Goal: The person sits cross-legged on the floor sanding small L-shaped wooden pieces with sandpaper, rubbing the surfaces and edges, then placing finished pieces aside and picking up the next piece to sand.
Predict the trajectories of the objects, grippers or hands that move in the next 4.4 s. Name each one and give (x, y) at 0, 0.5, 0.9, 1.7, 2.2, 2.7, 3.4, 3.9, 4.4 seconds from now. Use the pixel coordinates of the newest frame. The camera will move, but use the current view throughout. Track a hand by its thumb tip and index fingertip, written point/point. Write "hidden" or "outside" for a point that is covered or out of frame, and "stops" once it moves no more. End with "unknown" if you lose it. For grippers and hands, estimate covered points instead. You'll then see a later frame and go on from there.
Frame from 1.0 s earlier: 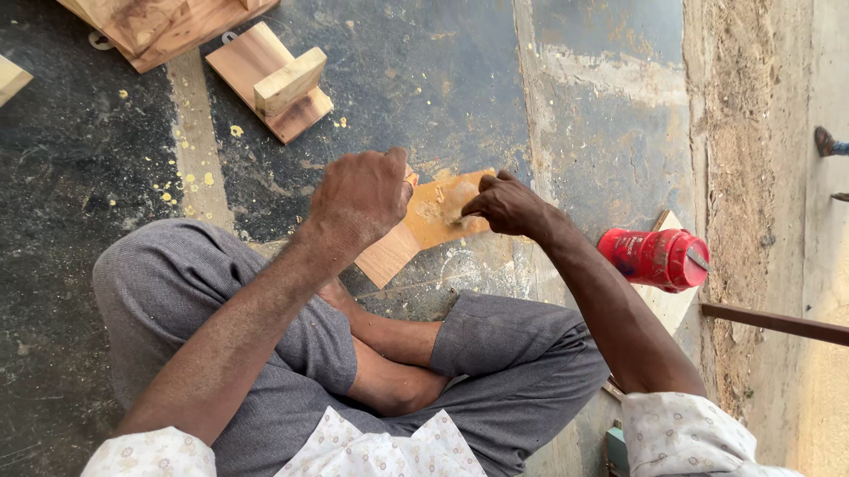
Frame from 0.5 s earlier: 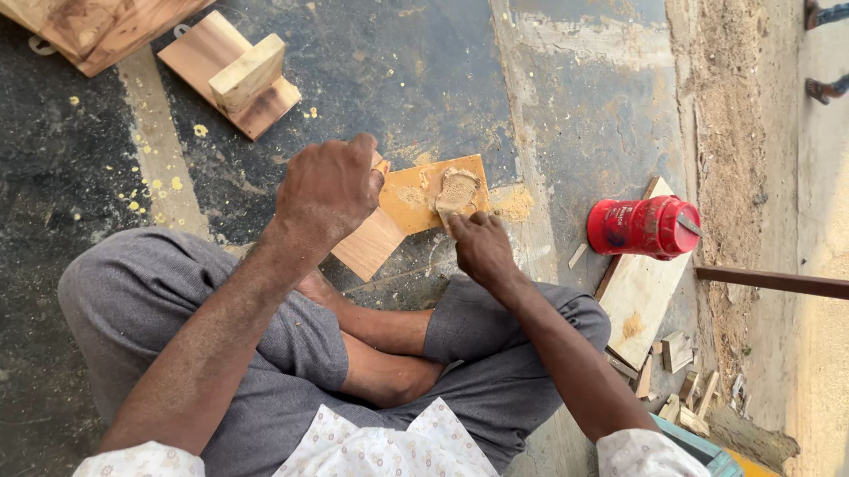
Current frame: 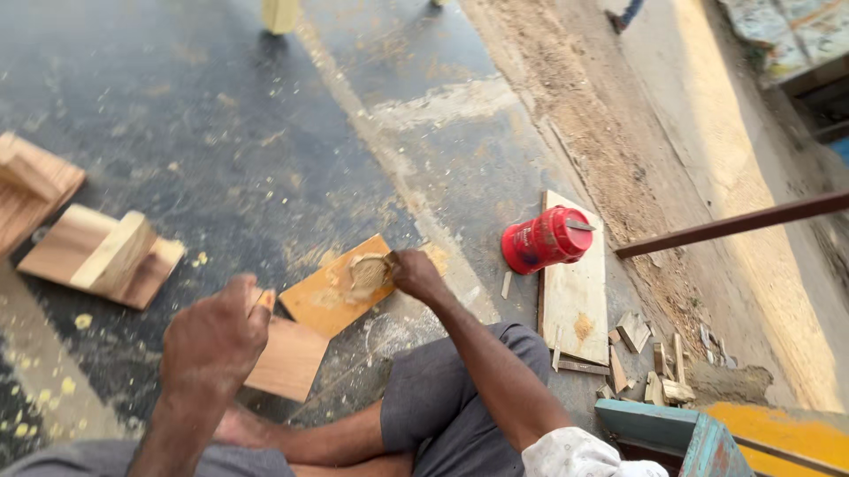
L-shaped wooden shelf piece: (279, 352) (286, 349) (285, 348) (286, 347) (283, 347) (285, 348) (273, 342) (260, 338) (264, 338)
dark metal putty scraper: (387, 266) (368, 272) (364, 284) (354, 294) (378, 295) (344, 295) (389, 314) (393, 319) (370, 313)
left hand: (269, 299)/(249, 280) (276, 295)/(256, 284) (274, 294)/(252, 283) (278, 288)/(255, 284) (273, 287)/(250, 284) (275, 291)/(253, 283) (266, 280)/(242, 277) (258, 260)/(224, 280) (256, 258)/(230, 284)
right hand: (395, 264)/(389, 263) (377, 277)/(367, 276) (370, 286)/(363, 274) (355, 292)/(341, 287) (392, 303)/(384, 296) (356, 291)/(343, 295) (391, 311)/(382, 298) (396, 316)/(386, 299) (365, 323)/(349, 311)

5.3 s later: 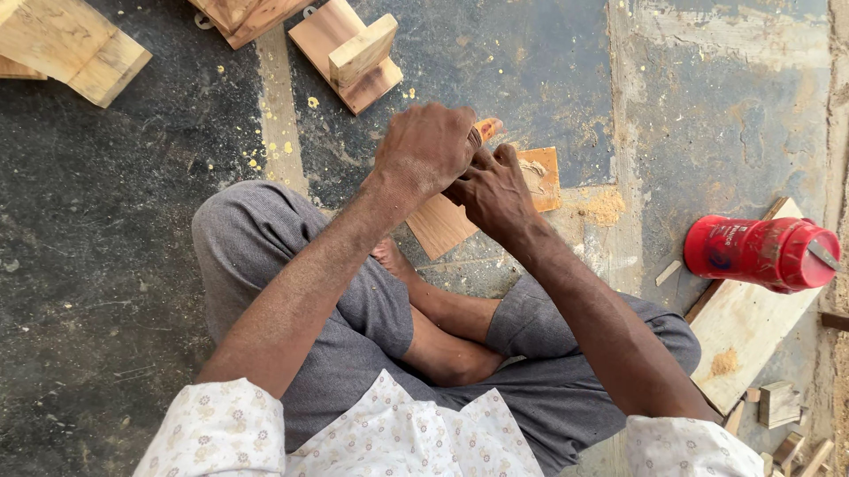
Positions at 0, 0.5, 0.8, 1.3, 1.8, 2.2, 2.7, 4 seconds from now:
L-shaped wooden shelf piece: (436, 209) (434, 214) (430, 187) (391, 144) (370, 158) (359, 152) (381, 183) (435, 223)
dark metal putty scraper: (464, 175) (456, 181) (534, 223) (573, 243) (562, 245) (566, 244) (589, 245) (449, 101)
left hand: (471, 134)/(457, 130) (479, 139)/(457, 135) (471, 98)/(437, 128) outside/(380, 53) (336, 72)/(309, 105) (314, 67)/(286, 111) (325, 90)/(347, 109) (408, 191)/(416, 153)
right hand: (457, 190)/(446, 193) (454, 194)/(441, 198) (532, 235)/(512, 223) (581, 242)/(582, 213) (573, 245)/(574, 221) (578, 243)/(579, 218) (612, 240)/(608, 214) (474, 114)/(467, 88)

